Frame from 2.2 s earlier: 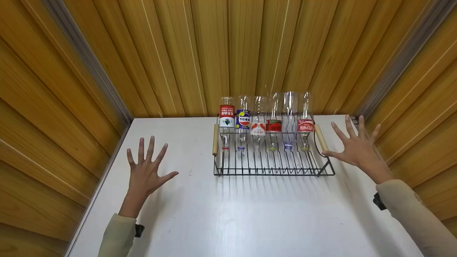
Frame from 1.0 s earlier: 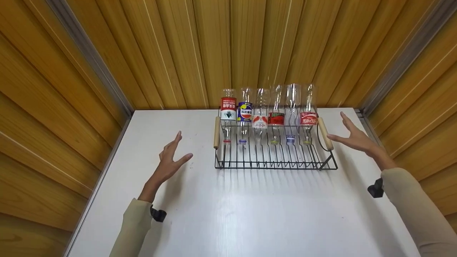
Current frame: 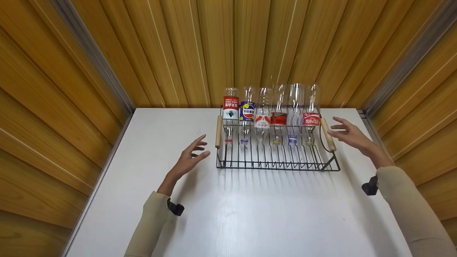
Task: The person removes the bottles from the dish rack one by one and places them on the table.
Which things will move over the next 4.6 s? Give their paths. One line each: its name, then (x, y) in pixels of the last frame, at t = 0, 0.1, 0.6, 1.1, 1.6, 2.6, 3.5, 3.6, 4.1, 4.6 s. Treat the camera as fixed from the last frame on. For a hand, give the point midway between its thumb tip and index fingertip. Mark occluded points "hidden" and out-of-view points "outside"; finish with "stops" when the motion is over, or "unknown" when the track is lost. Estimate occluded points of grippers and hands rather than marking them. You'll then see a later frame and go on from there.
clear Coca-Cola bottle with red label: (311, 116) (311, 116) (311, 116) (311, 116) (311, 116) (312, 115) (316, 110) (316, 110) (314, 109) (302, 112)
left hand: (211, 145) (214, 146) (223, 147) stops
right hand: (335, 126) (334, 126) (330, 122) (328, 116) (321, 115) (320, 115) (322, 111) (322, 111) (321, 110) (308, 112)

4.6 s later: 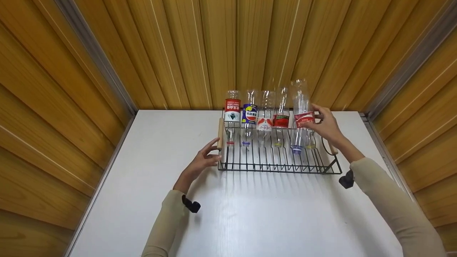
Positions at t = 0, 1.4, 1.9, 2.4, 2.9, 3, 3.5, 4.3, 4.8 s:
clear Coca-Cola bottle with red label: (304, 115) (266, 145) (264, 161) (261, 164) (246, 149) (243, 145) (227, 131) (203, 125) (203, 130)
left hand: (224, 150) (226, 140) (248, 160) (246, 164) (232, 155) (229, 153) (219, 147) (210, 144) (211, 145)
right hand: (311, 115) (274, 149) (271, 163) (274, 161) (308, 141) (315, 139) (335, 137) (337, 142) (336, 141)

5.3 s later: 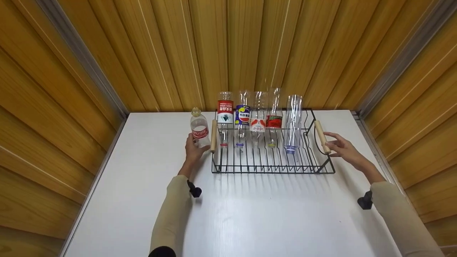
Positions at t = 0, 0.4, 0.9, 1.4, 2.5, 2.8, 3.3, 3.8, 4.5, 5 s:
clear Ganten bottle with purple label: (293, 124) (293, 124) (293, 124) (293, 124) (293, 124) (293, 124) (293, 124) (292, 124) (296, 120) (296, 114)
left hand: (208, 142) (210, 141) (209, 141) (198, 146) (217, 156) stops
right hand: (330, 141) (331, 141) (331, 140) (330, 140) (328, 127) (312, 125) (302, 132) (298, 135) (302, 131) (305, 125)

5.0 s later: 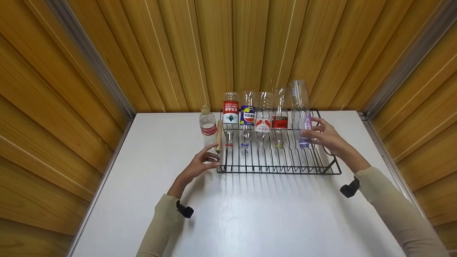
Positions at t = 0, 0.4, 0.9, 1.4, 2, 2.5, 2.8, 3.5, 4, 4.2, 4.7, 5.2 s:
clear Ganten bottle with purple label: (302, 115) (286, 117) (267, 137) (263, 152) (260, 161) (258, 156) (247, 148) (203, 121) (185, 122) (183, 125) (179, 134) (186, 134)
left hand: (222, 156) (222, 157) (223, 156) (227, 151) (242, 166) (239, 163) (230, 159) (200, 145) (190, 146) stops
right hand: (310, 126) (300, 132) (289, 146) (284, 156) (281, 162) (288, 151) (307, 138) (335, 139) stops

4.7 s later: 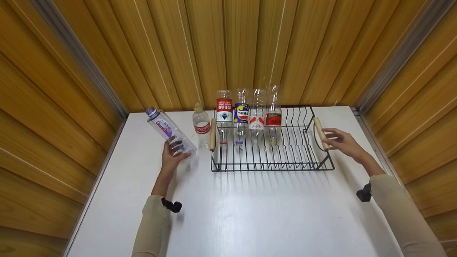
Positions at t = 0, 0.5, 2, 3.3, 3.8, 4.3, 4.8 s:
clear Ganten bottle with purple label: (172, 133) (179, 133) (186, 130) stops
left hand: (185, 147) (187, 146) (186, 147) (220, 154) stops
right hand: (327, 137) (328, 137) (327, 137) (327, 126) (299, 122) (283, 122) (279, 123)

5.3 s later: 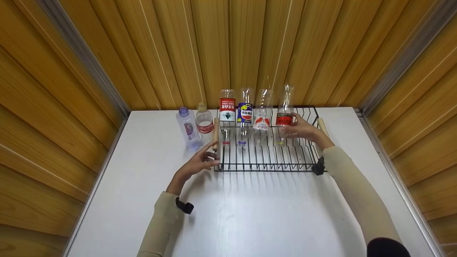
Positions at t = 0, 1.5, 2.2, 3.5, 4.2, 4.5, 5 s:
clear bottle with red and green label: (285, 116) (272, 125) (264, 139) (261, 154) (244, 151) (231, 147) (209, 138)
left hand: (222, 154) (222, 154) (221, 154) (244, 158) (227, 159) (215, 157) (203, 155)
right hand: (290, 123) (291, 133) (290, 140) (286, 152) (318, 138) (328, 136) (333, 135)

